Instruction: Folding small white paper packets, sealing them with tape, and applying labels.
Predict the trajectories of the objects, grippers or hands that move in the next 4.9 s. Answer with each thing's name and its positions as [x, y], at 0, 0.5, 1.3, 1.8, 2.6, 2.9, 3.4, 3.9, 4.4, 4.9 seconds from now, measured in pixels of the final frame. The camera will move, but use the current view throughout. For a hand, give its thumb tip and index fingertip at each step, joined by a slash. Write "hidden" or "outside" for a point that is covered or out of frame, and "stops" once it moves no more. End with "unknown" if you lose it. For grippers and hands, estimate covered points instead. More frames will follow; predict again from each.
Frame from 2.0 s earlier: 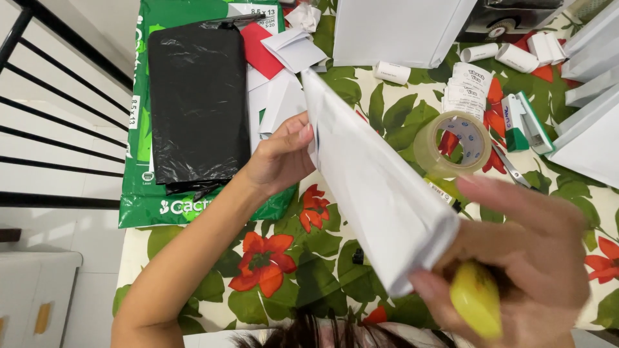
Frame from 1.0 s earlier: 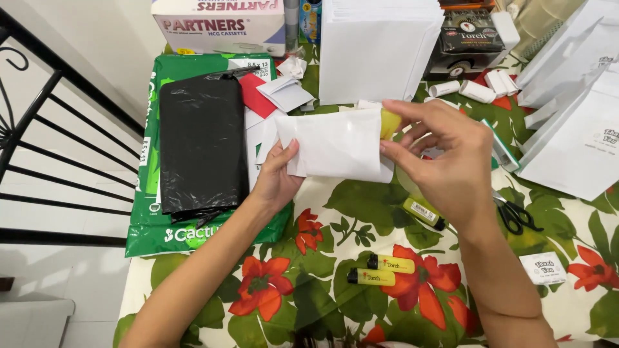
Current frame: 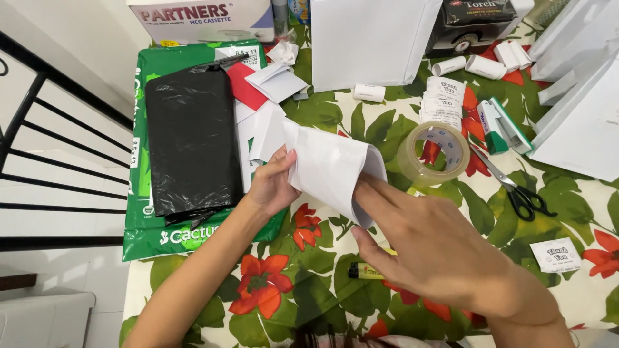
white paper packet: [334, 169] [326, 171] [321, 132] [352, 158] [348, 160] [344, 153] [318, 159] [331, 159] [335, 158] [342, 157]
yellow lighter: hidden hidden hidden hidden hidden [416, 160] [409, 187] [396, 189] [419, 169] [400, 144]
left hand: [297, 154]/[311, 144] [300, 165]/[315, 148] [282, 143]/[280, 127] [318, 173]/[313, 141] [305, 147]/[311, 146] [291, 136]/[302, 131] [278, 136]/[287, 124] [276, 134]/[293, 123] [282, 137]/[293, 135] [292, 141]/[296, 139]
right hand: [356, 231]/[346, 189] [352, 236]/[347, 197] [407, 179]/[404, 178] [410, 179]/[381, 167] [386, 190]/[390, 165] [413, 161]/[410, 149] [405, 167]/[388, 166] [396, 193]/[388, 173] [430, 161]/[431, 145] [393, 153]/[404, 136]

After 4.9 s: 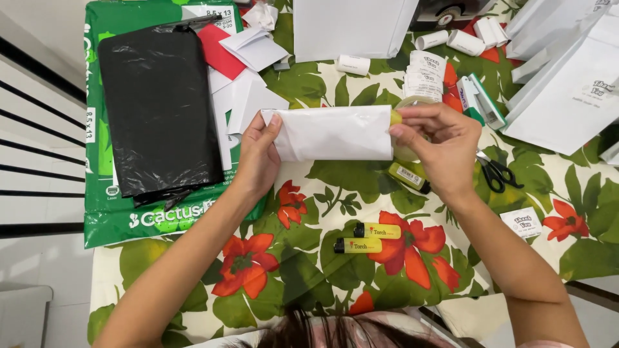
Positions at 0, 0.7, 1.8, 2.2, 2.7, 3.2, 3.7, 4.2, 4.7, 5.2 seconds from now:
white paper packet: [331, 133] [334, 150] [340, 152] [343, 155] [345, 160] [346, 167] [339, 169] [344, 163] [345, 151] [333, 160]
left hand: [277, 116]/[282, 114] [286, 126]/[290, 130] [317, 152]/[298, 139] [324, 156]/[302, 137] [316, 145]/[307, 143] [325, 156]/[309, 144] [324, 159]/[309, 143] [323, 162]/[315, 151] [312, 139]/[311, 152] [291, 137]/[304, 136]
right hand: [388, 128]/[400, 110] [402, 157]/[378, 137] [396, 157]/[366, 141] [393, 159]/[369, 149] [388, 166]/[358, 155] [376, 184]/[344, 167] [401, 175]/[343, 165] [404, 176]/[345, 162] [392, 137]/[352, 135] [408, 183]/[403, 174]

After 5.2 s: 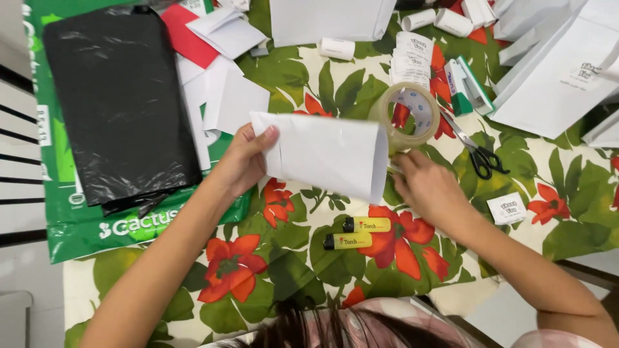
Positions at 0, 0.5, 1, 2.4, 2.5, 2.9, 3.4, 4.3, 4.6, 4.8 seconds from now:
white paper packet: [321, 153] [324, 144] [325, 137] [328, 149] [329, 149] [332, 146] [341, 164] [315, 141] [313, 142] [317, 149]
yellow lighter: [395, 167] [430, 141] hidden hidden hidden hidden hidden hidden hidden hidden
yellow lighter: [367, 224] [367, 224] [367, 224] [367, 224] [367, 224] [367, 224] [367, 224] [367, 224] [368, 206] [396, 170]
left hand: [275, 130]/[289, 128] [278, 129]/[288, 118] [280, 121]/[284, 126] [299, 147]/[301, 132] [301, 146]/[307, 136] [300, 150]/[307, 135] [318, 168]/[316, 151] [296, 136]/[291, 127] [289, 138]/[286, 125] [292, 144]/[292, 128]
right hand: [399, 173]/[394, 163] [429, 142]/[462, 113] [396, 134]/[396, 108] [399, 151]/[360, 121] [396, 150]/[350, 124] [415, 153]/[370, 119] [387, 175]/[351, 153] [375, 235]/[372, 209] [373, 220]/[379, 212] [390, 175]/[385, 164]

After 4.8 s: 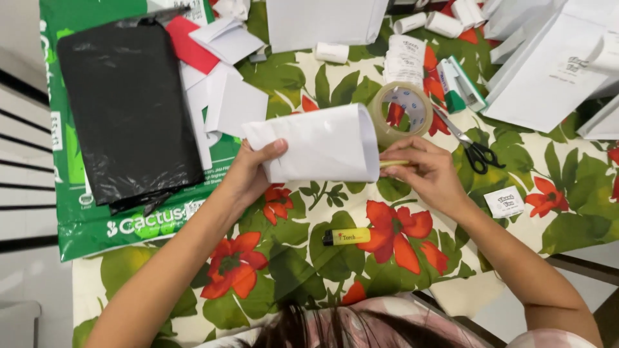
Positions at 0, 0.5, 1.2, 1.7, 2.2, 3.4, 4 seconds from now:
white paper packet: [314, 144] [311, 159] [312, 148] [319, 146] [322, 145] [324, 143] [343, 177]
yellow lighter: [392, 163] [402, 161] [415, 140] hidden hidden hidden hidden
left hand: [290, 139]/[291, 125] [288, 150]/[290, 131] [290, 140]/[292, 128] [304, 144]/[296, 135] [313, 142]/[302, 137] [293, 155]/[300, 133] [319, 173]/[327, 168]
right hand: [386, 168]/[381, 158] [410, 158]/[395, 138] [419, 144]/[417, 103] [380, 136]/[381, 109] [380, 147]/[383, 85] [353, 175]/[386, 98] [350, 181]/[350, 170]

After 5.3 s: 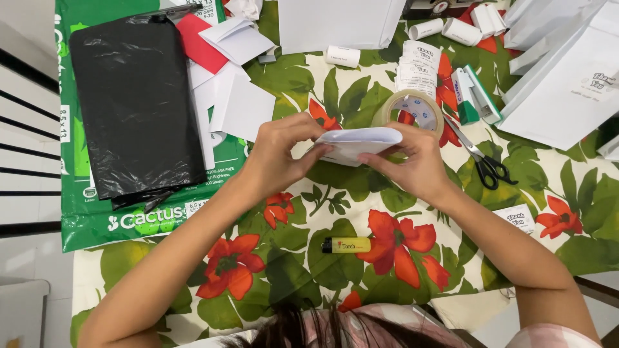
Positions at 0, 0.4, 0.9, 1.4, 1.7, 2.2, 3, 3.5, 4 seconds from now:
white paper packet: [356, 146] [357, 154] [361, 179] [358, 170] [361, 155] [357, 166] [355, 177] [344, 180] [354, 179]
yellow lighter: [346, 245] [346, 245] [367, 223] [315, 221] [315, 221] [363, 225] [365, 184] hidden hidden
left hand: [326, 145]/[332, 144] [339, 160]/[342, 152] [352, 177]/[358, 166] [346, 169]/[353, 157] [346, 160]/[348, 147] [342, 165]/[349, 151] [341, 170]/[349, 157] stops
right hand: [361, 156]/[367, 139] [343, 258]/[342, 231] [367, 233]/[362, 219] [364, 219]/[360, 210] [317, 225]/[301, 201] [352, 242]/[346, 238] [385, 199]/[390, 184] [351, 205]/[357, 195] [367, 223]/[377, 194]

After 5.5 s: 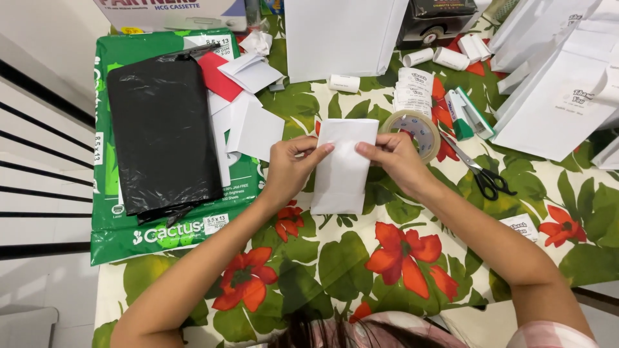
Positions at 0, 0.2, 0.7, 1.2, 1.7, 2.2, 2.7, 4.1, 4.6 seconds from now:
white paper packet: [343, 166] [345, 168] [341, 177] [343, 188] [342, 184] [344, 191] [349, 191] [357, 194] [363, 200]
left hand: [328, 147]/[329, 153] [328, 145]/[333, 150] [332, 149]/[336, 145] [324, 162]/[337, 170] [334, 156]/[339, 155] [340, 177]/[343, 144] [339, 169]/[352, 156] [350, 183]/[354, 178] [345, 197]/[344, 186]
right hand: [353, 145]/[350, 143] [360, 139]/[354, 147] [354, 153]/[354, 139] [357, 169]/[354, 152] [364, 158]/[363, 150] [361, 170]/[361, 153] [366, 172]/[363, 160] [373, 181]/[368, 180] [353, 185]/[353, 168]

